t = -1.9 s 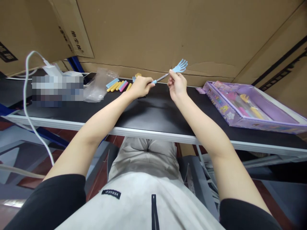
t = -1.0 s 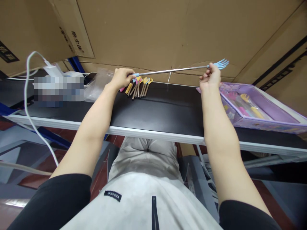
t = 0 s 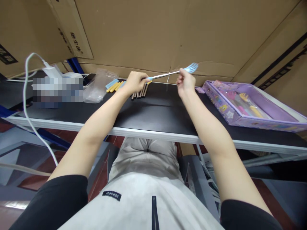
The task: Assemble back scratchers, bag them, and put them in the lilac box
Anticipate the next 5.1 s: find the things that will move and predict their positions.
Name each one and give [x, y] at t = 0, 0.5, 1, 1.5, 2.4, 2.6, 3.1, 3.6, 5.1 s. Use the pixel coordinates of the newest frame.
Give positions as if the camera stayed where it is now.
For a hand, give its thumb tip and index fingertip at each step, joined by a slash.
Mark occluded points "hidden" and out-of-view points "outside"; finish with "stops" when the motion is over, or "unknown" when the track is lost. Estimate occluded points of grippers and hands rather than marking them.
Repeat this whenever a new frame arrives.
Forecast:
blue telescopic back scratcher: [168, 74] [165, 79] [164, 80] [163, 81] [157, 93] [159, 93] [162, 91] stops
left hand: [148, 80]/[146, 84] [155, 86]/[149, 90] [156, 87]/[150, 92] [155, 87]/[150, 92] [156, 96]/[154, 93] [160, 94]/[158, 90] [163, 93]/[160, 88] [160, 90]/[158, 92] [129, 86]/[130, 86]
right hand: [179, 62]/[184, 73] [165, 64]/[173, 77] [162, 67]/[172, 80] [161, 71]/[172, 81] [167, 95]/[168, 93] stops

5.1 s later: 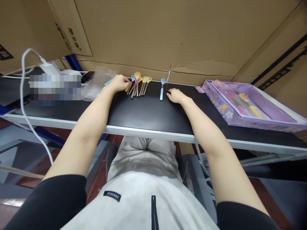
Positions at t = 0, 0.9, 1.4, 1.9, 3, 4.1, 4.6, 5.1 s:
clear plastic sleeve bag: hidden hidden [109, 86] [117, 86] [146, 76] [139, 78] [145, 85] [139, 88]
left hand: [129, 84]/[130, 84] [110, 88]/[100, 75] [110, 82]/[105, 75] [111, 77]/[112, 73] unknown
right hand: [167, 94]/[167, 93] [167, 94]/[168, 92] [167, 94]/[168, 93] [167, 94]/[167, 93] [153, 88]/[157, 84] [156, 87]/[157, 87] [156, 88]/[155, 88] [153, 92]/[154, 91]

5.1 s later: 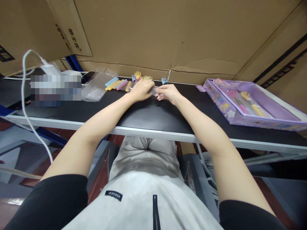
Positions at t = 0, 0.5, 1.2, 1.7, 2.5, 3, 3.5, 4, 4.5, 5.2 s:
blue telescopic back scratcher: [164, 83] [164, 83] [164, 83] [164, 83] [164, 83] [164, 90] [161, 88] [163, 82] [163, 86] [159, 85]
clear plastic sleeve bag: [140, 88] [142, 86] [146, 85] [146, 85] [141, 87] [138, 85] [135, 85] [130, 84] stops
left hand: [151, 92]/[154, 89] [141, 88]/[144, 87] [135, 88]/[138, 81] [138, 88]/[141, 86] [147, 90]/[148, 89] [140, 88]/[141, 88] [135, 87]/[138, 87] [132, 87]/[133, 86] [132, 88]/[132, 85] [137, 90]/[135, 87]
right hand: [154, 91]/[155, 91] [156, 91]/[157, 91] [158, 89]/[159, 88] [162, 89]/[164, 89] [152, 88]/[157, 90] [164, 92]/[163, 94] [167, 93]/[167, 93] [169, 85]/[174, 83] [167, 87]/[173, 83] [164, 87]/[169, 85]

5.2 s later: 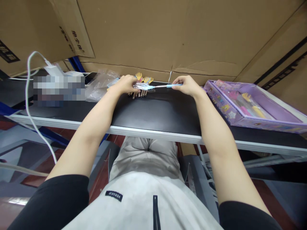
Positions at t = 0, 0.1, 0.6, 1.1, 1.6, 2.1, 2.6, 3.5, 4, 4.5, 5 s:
blue telescopic back scratcher: [160, 86] [159, 87] [156, 87] [152, 88] [147, 89] [142, 88] [140, 88] [139, 88] [144, 90] [152, 92] [160, 91]
clear plastic sleeve bag: [132, 86] [132, 86] [133, 86] [134, 87] [135, 87] [137, 87] [138, 88] [138, 88] [143, 90] [153, 92] [161, 92]
right hand: [165, 88]/[170, 86] [165, 88]/[170, 87] [165, 89]/[166, 87] [161, 91]/[161, 87] [155, 93]/[156, 88] [157, 91]/[160, 90] [156, 93]/[159, 92] [156, 88]/[161, 90] [153, 93]/[158, 93] [150, 100]/[160, 100] [158, 98]/[161, 96]

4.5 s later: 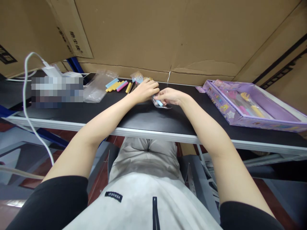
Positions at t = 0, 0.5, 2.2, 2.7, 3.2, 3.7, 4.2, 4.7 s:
blue telescopic back scratcher: [151, 92] [159, 91] [159, 94] [159, 94] [159, 94] [159, 94] [158, 94] [153, 97]
clear plastic sleeve bag: [152, 93] [160, 92] [160, 94] [160, 94] [160, 94] [160, 94] [159, 95] [153, 99]
left hand: [154, 94]/[157, 95] [149, 95]/[153, 87] unknown
right hand: [149, 101]/[159, 100] [157, 98]/[159, 96] [171, 94]/[173, 99] [171, 95]/[173, 99] [169, 96]/[172, 99] [170, 95]/[172, 99] [180, 91]/[180, 93] [202, 85]/[206, 87]

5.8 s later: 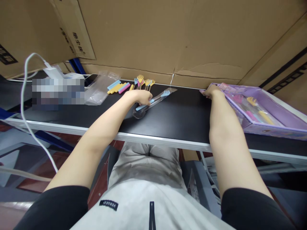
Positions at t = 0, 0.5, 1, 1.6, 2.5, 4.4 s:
blue telescopic back scratcher: [153, 100] [153, 101] [153, 100] [151, 100] [146, 101] [151, 99]
clear plastic sleeve bag: [154, 102] [154, 102] [153, 102] [152, 102] [146, 103] [152, 99]
small pink label card: hidden hidden [192, 85] [184, 86] [181, 90] [176, 87]
left hand: [148, 104]/[147, 105] [147, 105]/[147, 105] [147, 105]/[146, 105] [145, 105]/[145, 105] [140, 105]/[140, 105] [164, 91]/[167, 86]
right hand: [203, 94]/[204, 97] [210, 89]/[209, 89] [190, 86]/[194, 83] [183, 88]/[182, 89] [182, 89]/[180, 85] [178, 87]/[176, 88]

